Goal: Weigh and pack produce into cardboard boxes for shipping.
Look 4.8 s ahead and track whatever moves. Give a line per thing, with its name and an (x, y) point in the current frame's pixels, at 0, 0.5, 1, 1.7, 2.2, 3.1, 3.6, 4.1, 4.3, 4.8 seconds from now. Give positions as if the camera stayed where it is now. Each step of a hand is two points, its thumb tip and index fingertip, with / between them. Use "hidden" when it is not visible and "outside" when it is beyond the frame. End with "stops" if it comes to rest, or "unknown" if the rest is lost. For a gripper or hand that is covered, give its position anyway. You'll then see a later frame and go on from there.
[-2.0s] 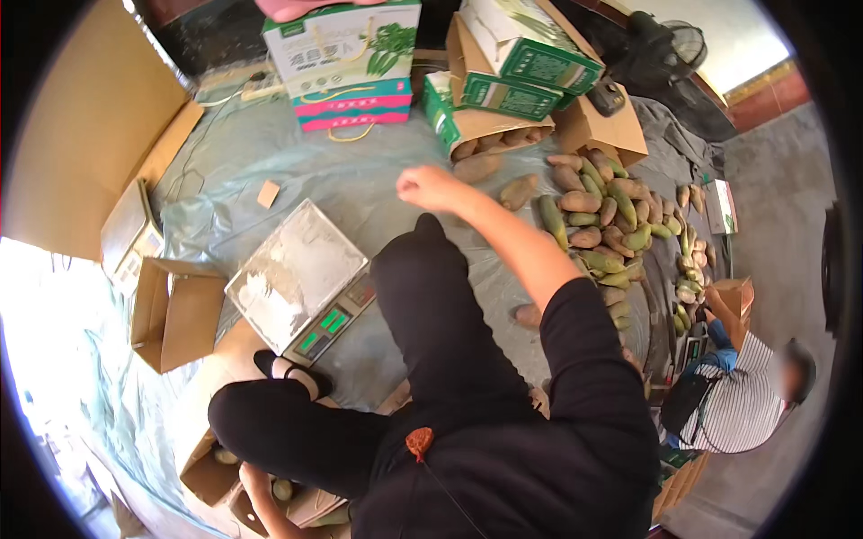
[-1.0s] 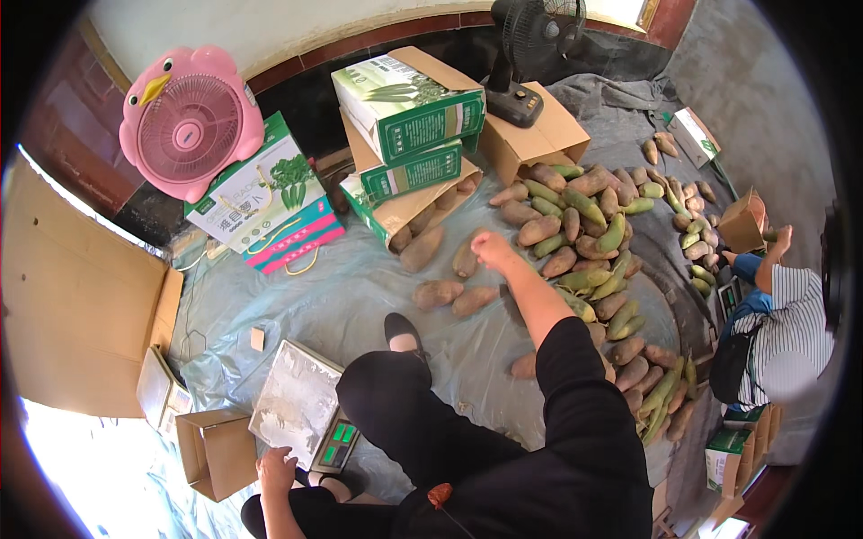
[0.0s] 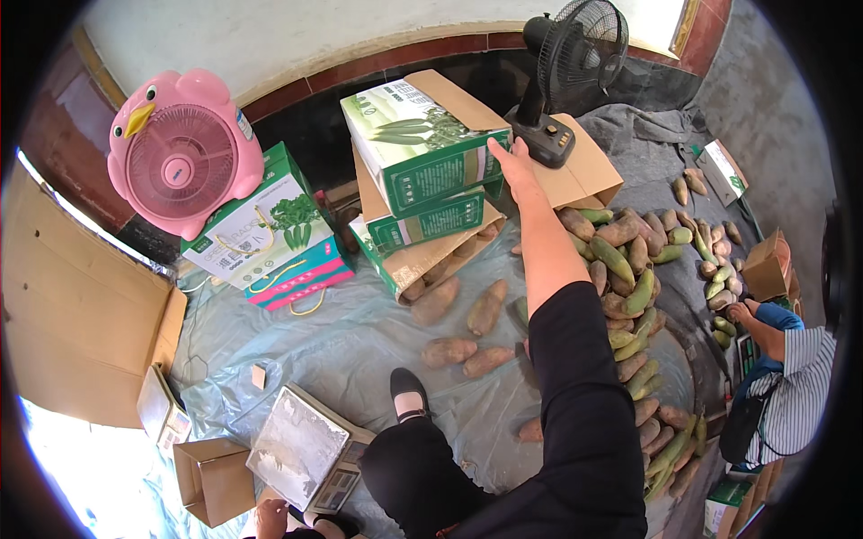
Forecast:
green and white carton with yellow handles: (425, 139) (408, 145) (412, 152) (263, 314) (247, 449) (263, 439) (240, 445) (237, 432) (233, 433) (246, 438)
left hand: (286, 510)/(284, 505) (287, 508)/(285, 502) (285, 505)/(284, 499) (256, 501)/(252, 494) (226, 514)/(216, 505) (258, 505)/(248, 490) (253, 498)/(240, 481) (247, 492)/(237, 480) (245, 492)/(237, 481) (256, 502)/(245, 492)
right hand: (490, 139)/(515, 139) (461, 144)/(461, 149) (455, 144)/(453, 136) (404, 399)/(404, 396) (301, 456)/(293, 454) (522, 411)/(518, 404) (556, 487)/(555, 483) (554, 505)/(560, 491) (525, 508)/(534, 493) (514, 506)/(524, 485)

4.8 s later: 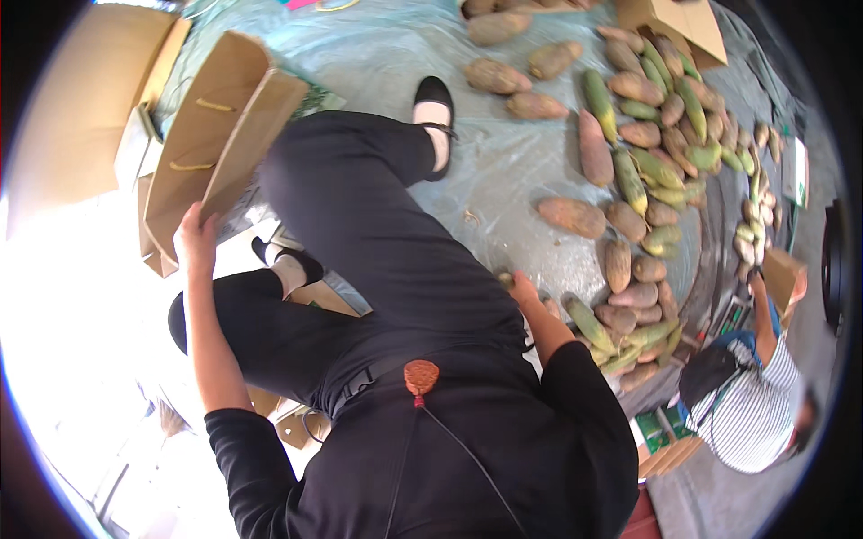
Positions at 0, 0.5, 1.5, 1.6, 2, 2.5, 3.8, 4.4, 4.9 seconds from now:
green and white carton with yellow handles: (222, 141) (223, 157) (227, 153) (228, 153) (230, 158) (228, 154) (228, 154) (223, 171) (233, 162)
green radish: (506, 282) (542, 157) hidden hidden hidden hidden hidden (249, 180) (249, 180)
large brown radish: (572, 216) (572, 216) (572, 216) (572, 216) (572, 216) (570, 214) (558, 98) (183, 188) (244, 189)
left hand: (211, 218)/(202, 205) (219, 230)/(215, 218) (223, 229)/(218, 214) (222, 230)/(216, 216) (218, 233)/(211, 219) (213, 233)/(207, 215) (227, 235)/(227, 218) (234, 243)/(241, 226) (238, 252)/(242, 241)
right hand: (496, 296)/(513, 277) (568, 154)/(593, 132) (235, 150)/(237, 141) (232, 150)/(233, 140) (280, 14)/outside (560, 213)/(563, 211) (553, 109)/(577, 85) (231, 182)/(196, 152) (251, 198)/(235, 188)

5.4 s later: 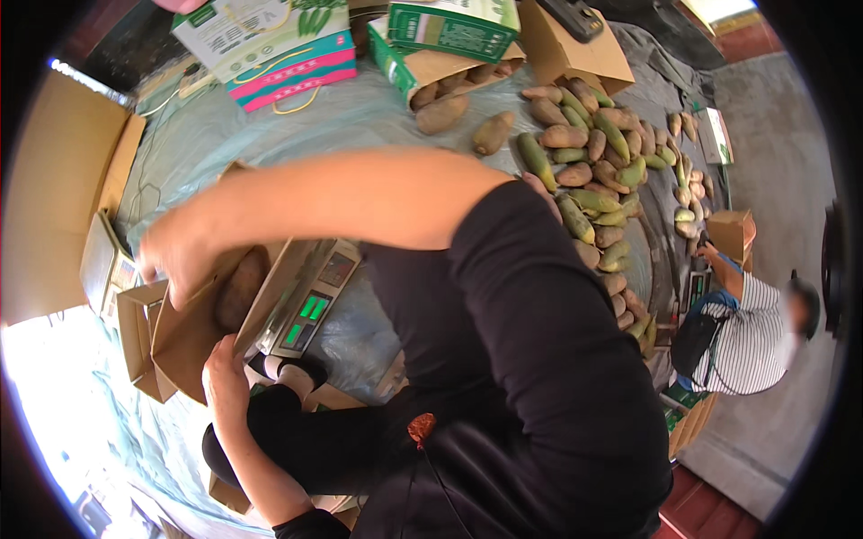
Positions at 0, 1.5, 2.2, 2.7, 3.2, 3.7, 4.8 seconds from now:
green and white carton with yellow handles: (227, 296) (246, 263) (233, 287) (229, 274) (241, 268) stops
small brown radish: hidden (486, 191) (247, 162) hidden hidden hidden hidden
long pinkish radish: (542, 195) (542, 195) (542, 195) (542, 195) (542, 195) (545, 203) (495, 206)
left hand: (239, 354)/(237, 336) (247, 340)/(243, 330) (253, 339)/(246, 321) (253, 335)/(250, 318) (249, 334)/(246, 318) (242, 336)/(239, 325) (247, 340)/(244, 328)
right hand: (187, 298)/(166, 275) (481, 183)/(486, 187) (280, 214)/(248, 148) (239, 236)/(232, 227) (444, 193)/(444, 184) (559, 218)/(561, 216) (486, 209)/(504, 207)

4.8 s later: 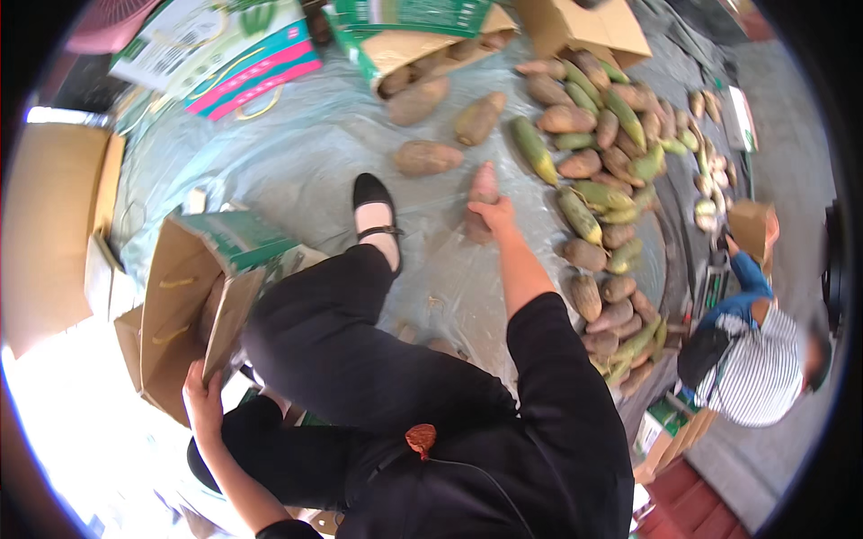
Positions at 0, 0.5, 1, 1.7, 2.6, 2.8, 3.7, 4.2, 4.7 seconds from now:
green and white carton with yellow handles: (205, 307) (191, 315) (184, 331) (189, 316) (200, 309) (202, 305) (195, 309) (191, 319) (192, 333)
long pinkish radish: (481, 202) (461, 198) (149, 238) (217, 345) (230, 318) stops
plump brown radish: (426, 158) (426, 158) (426, 158) (426, 158) (426, 158) (426, 158) (427, 165) (326, 133) (168, 277)
left hand: (215, 375)/(212, 364) (222, 378)/(216, 367) (218, 395)/(210, 379) (216, 392)/(210, 376) (220, 377)/(211, 354) (221, 377)/(211, 356) (230, 376)/(218, 358) (229, 377)/(218, 357) (232, 369)/(223, 353)
right hand: (470, 206)/(494, 200) (457, 211)/(470, 187) (179, 294)/(130, 222) (221, 348)/(207, 339) (446, 207)/(450, 191) (450, 202)/(452, 179) (436, 175)/(421, 150) (321, 160)/(336, 75) (181, 312)/(146, 248)

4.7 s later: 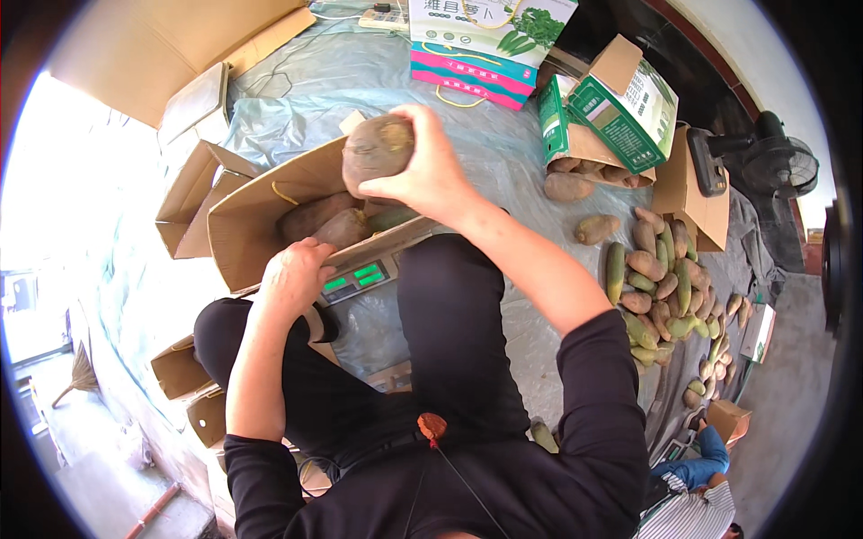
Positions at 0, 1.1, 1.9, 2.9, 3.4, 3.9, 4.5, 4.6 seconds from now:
green and white carton with yellow handles: (317, 213) (336, 196) (332, 186) (335, 195) (330, 201) (326, 203) (333, 196) (334, 200)
plump brown radish: (378, 152) hidden hidden hidden (375, 202) stops
oval brown radish: (592, 397) (592, 397) (586, 388) (551, 395) (584, 245) (316, 190) (307, 208) (307, 208)
left hand: (329, 271)/(332, 252) (304, 267)/(311, 243) (297, 258)/(297, 236) (321, 266)/(318, 242) (302, 280)/(300, 269) (303, 278)/(302, 266) (301, 279)/(301, 261) (300, 276)/(302, 257)
right hand: (370, 186)/(396, 114) (470, 346)/(470, 337) (577, 387)/(598, 384) (542, 400)/(561, 385) (580, 263)/(613, 225) (331, 212)/(303, 170) (463, 173)/(461, 142) (531, 202)/(533, 181)

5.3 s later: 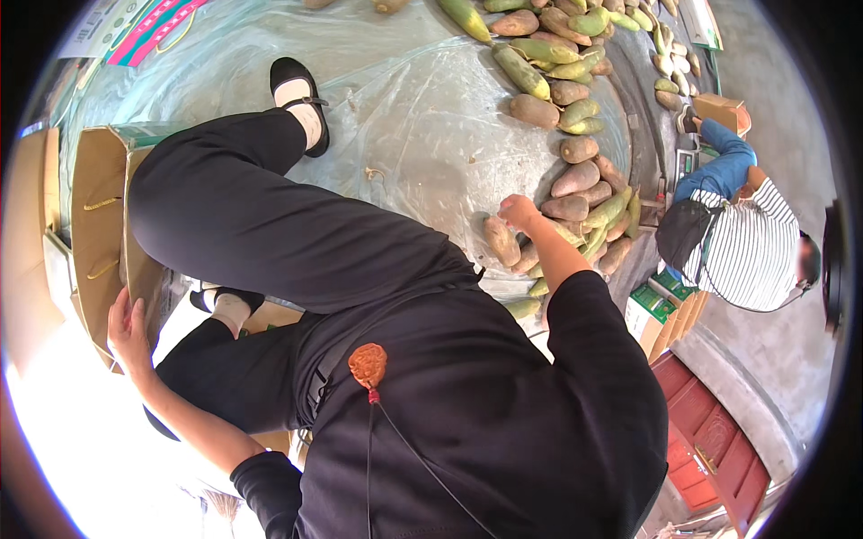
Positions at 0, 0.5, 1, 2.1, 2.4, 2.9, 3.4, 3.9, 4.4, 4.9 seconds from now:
tan radish: (502, 240) (499, 239) (496, 231) (423, 175) (420, 175) (419, 172) (420, 171) (428, 165) (248, 9) (28, 259)
left hand: (134, 302)/(126, 287) (134, 300)/(126, 288) (140, 301)/(130, 292) (137, 311)/(123, 296) stops
right hand: (499, 214)/(501, 206) (488, 224)/(495, 214) (487, 224)/(492, 219) (422, 177)/(436, 150) (419, 193)/(435, 159) (415, 190)/(434, 155) (412, 190)/(434, 158) (424, 174)/(439, 142) (280, 25)/outside (58, 236)/(24, 208)

